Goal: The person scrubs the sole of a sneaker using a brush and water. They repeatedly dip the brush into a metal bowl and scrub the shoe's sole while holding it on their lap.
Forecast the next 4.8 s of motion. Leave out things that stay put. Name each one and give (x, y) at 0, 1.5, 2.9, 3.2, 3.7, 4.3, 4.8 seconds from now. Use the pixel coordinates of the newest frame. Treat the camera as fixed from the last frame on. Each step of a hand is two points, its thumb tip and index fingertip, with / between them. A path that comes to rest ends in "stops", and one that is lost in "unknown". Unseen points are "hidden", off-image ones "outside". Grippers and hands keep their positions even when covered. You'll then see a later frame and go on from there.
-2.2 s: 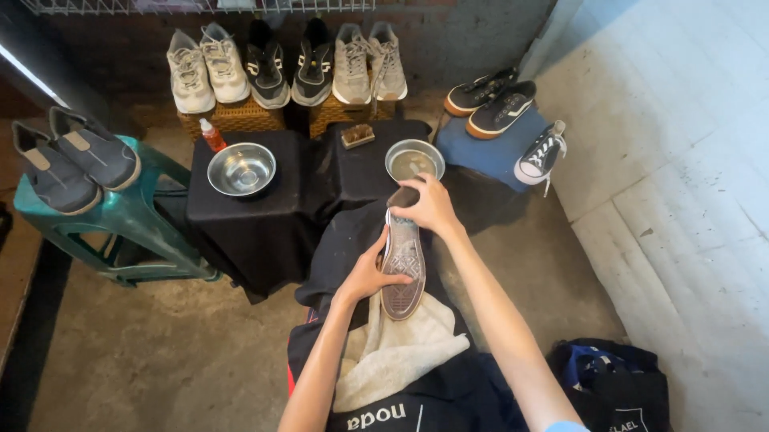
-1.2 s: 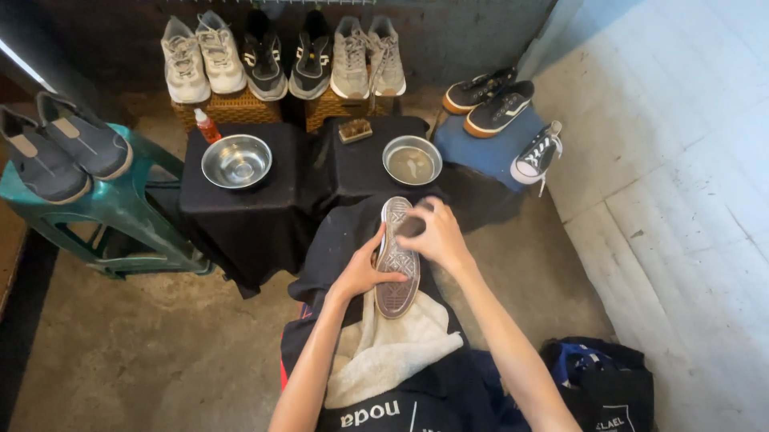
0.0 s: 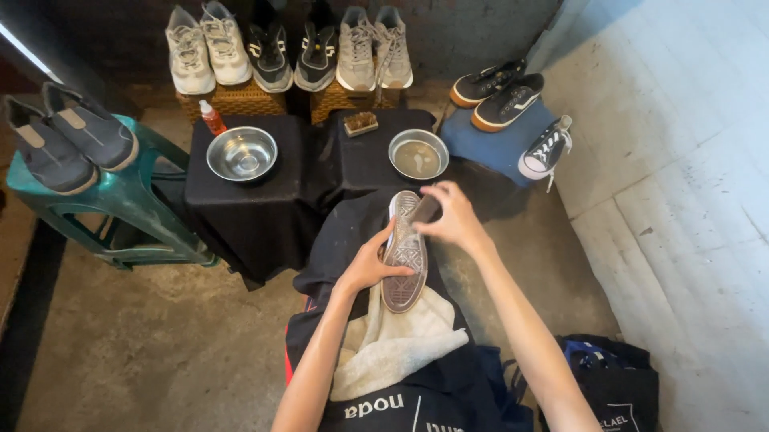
dark scrub brush: (424, 210) (416, 193) (427, 193) (421, 206) (424, 198) (410, 215) (405, 238)
right hand: (415, 231)/(421, 190) (403, 213)/(412, 181) (411, 213)/(420, 182) (406, 227)/(416, 194) (407, 212)/(425, 182) (391, 232)/(409, 203) (386, 257)/(406, 221)

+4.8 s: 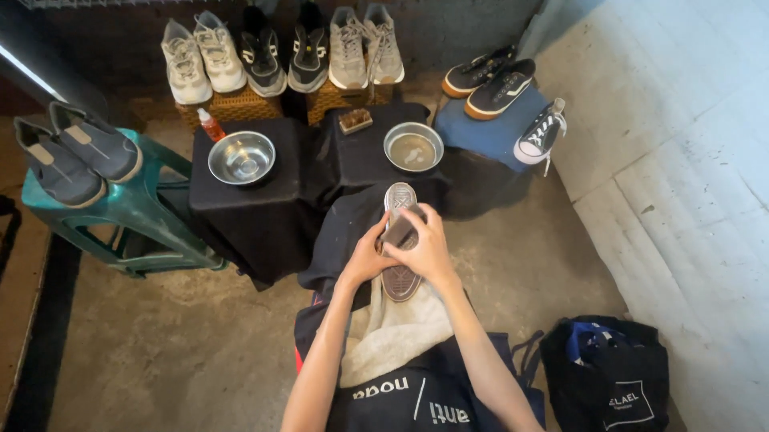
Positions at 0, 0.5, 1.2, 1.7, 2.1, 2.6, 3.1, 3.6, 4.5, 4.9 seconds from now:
dark scrub brush: (401, 228) (405, 226) (412, 223) (406, 231) (397, 236) (417, 223) (411, 228) (405, 235) (430, 226) (416, 229)
right hand: (385, 248)/(402, 211) (389, 244)/(411, 204) (395, 238)/(417, 201) (391, 250)/(409, 212) (385, 268)/(395, 214) (397, 233)/(429, 205) (392, 242)/(423, 207) (384, 247)/(420, 215) (410, 233)/(450, 211) (394, 237)/(431, 210)

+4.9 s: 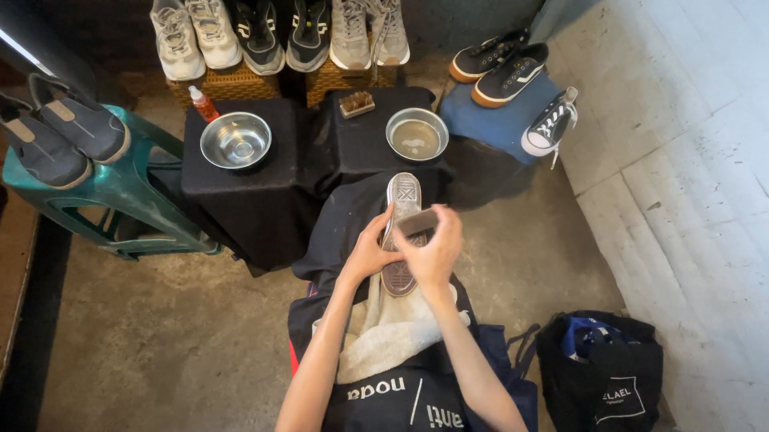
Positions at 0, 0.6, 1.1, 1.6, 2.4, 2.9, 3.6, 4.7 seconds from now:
dark scrub brush: (417, 223) (432, 220) (405, 227) (418, 215) (404, 207) (408, 198) (397, 186) (397, 203)
left hand: (410, 260)/(394, 203) (412, 260)/(393, 203) (408, 254)/(392, 204) (413, 261)/(393, 203) (413, 261)/(393, 203) (412, 261)/(390, 204) (412, 260)/(378, 202) (412, 260)/(368, 196)
right hand: (393, 231)/(434, 203) (409, 227)/(456, 205) (383, 242)/(424, 207) (397, 229)/(435, 195) (387, 227)/(412, 186) (391, 220)/(410, 175) (384, 212)/(393, 170) (385, 227)/(395, 190)

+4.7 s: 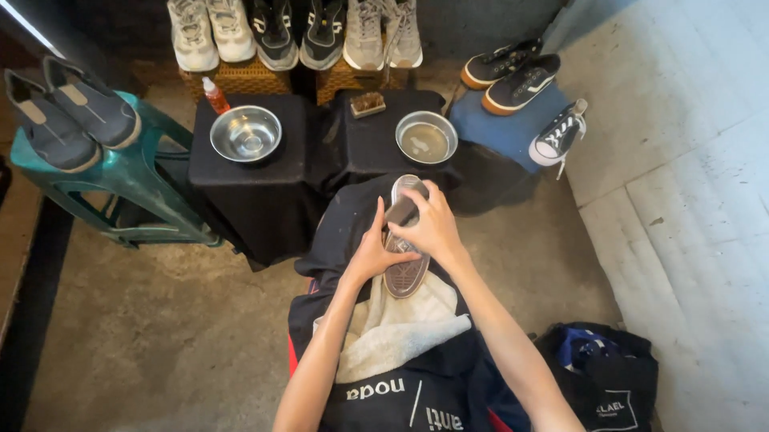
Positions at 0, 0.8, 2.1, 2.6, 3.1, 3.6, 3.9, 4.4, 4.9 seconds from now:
dark scrub brush: (405, 205) (411, 206) (417, 222) (404, 224) (406, 223) (410, 190) (409, 191) (416, 215) (412, 212)
left hand: (418, 263)/(377, 197) (417, 265)/(381, 199) (417, 264)/(396, 205) (417, 264)/(390, 201) (414, 263)/(387, 200) (417, 264)/(389, 201) (417, 263)/(393, 205) (411, 247)/(389, 203) (409, 248)/(386, 202)
right hand: (392, 229)/(404, 192) (399, 230)/(408, 195) (410, 252)/(409, 212) (404, 252)/(394, 215) (408, 256)/(397, 217) (401, 219)/(399, 179) (400, 218)/(399, 178) (408, 247)/(405, 205) (406, 242)/(402, 199)

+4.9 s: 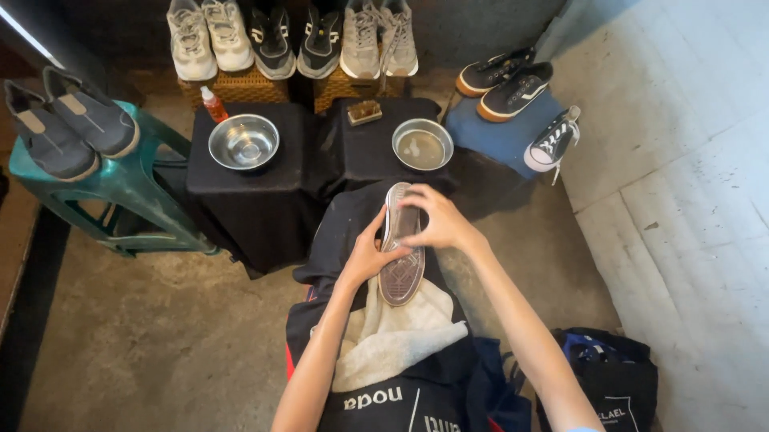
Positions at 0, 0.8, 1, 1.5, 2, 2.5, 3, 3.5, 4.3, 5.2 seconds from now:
dark scrub brush: (408, 218) (405, 190) (419, 177) (411, 190) (418, 219) (419, 222) (412, 207) (401, 185) (407, 227) (416, 218)
right hand: (403, 249)/(399, 206) (387, 209)/(402, 177) (402, 185)/(425, 164) (397, 207)/(410, 175) (402, 240)/(415, 207) (405, 246)/(414, 214) (396, 230)/(408, 198) (390, 207)/(395, 171) (397, 259)/(396, 217) (406, 243)/(409, 207)

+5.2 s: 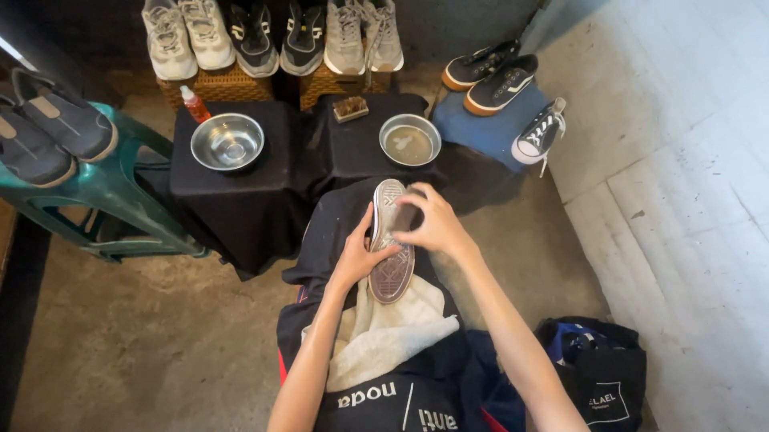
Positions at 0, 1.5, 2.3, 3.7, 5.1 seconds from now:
dark scrub brush: (405, 215) (392, 184) (413, 207) (413, 187) (400, 169)
right hand: (396, 241)/(398, 204) (379, 207)/(386, 175) (399, 231)/(406, 197) (397, 207)/(406, 174) (383, 186)/(397, 159)

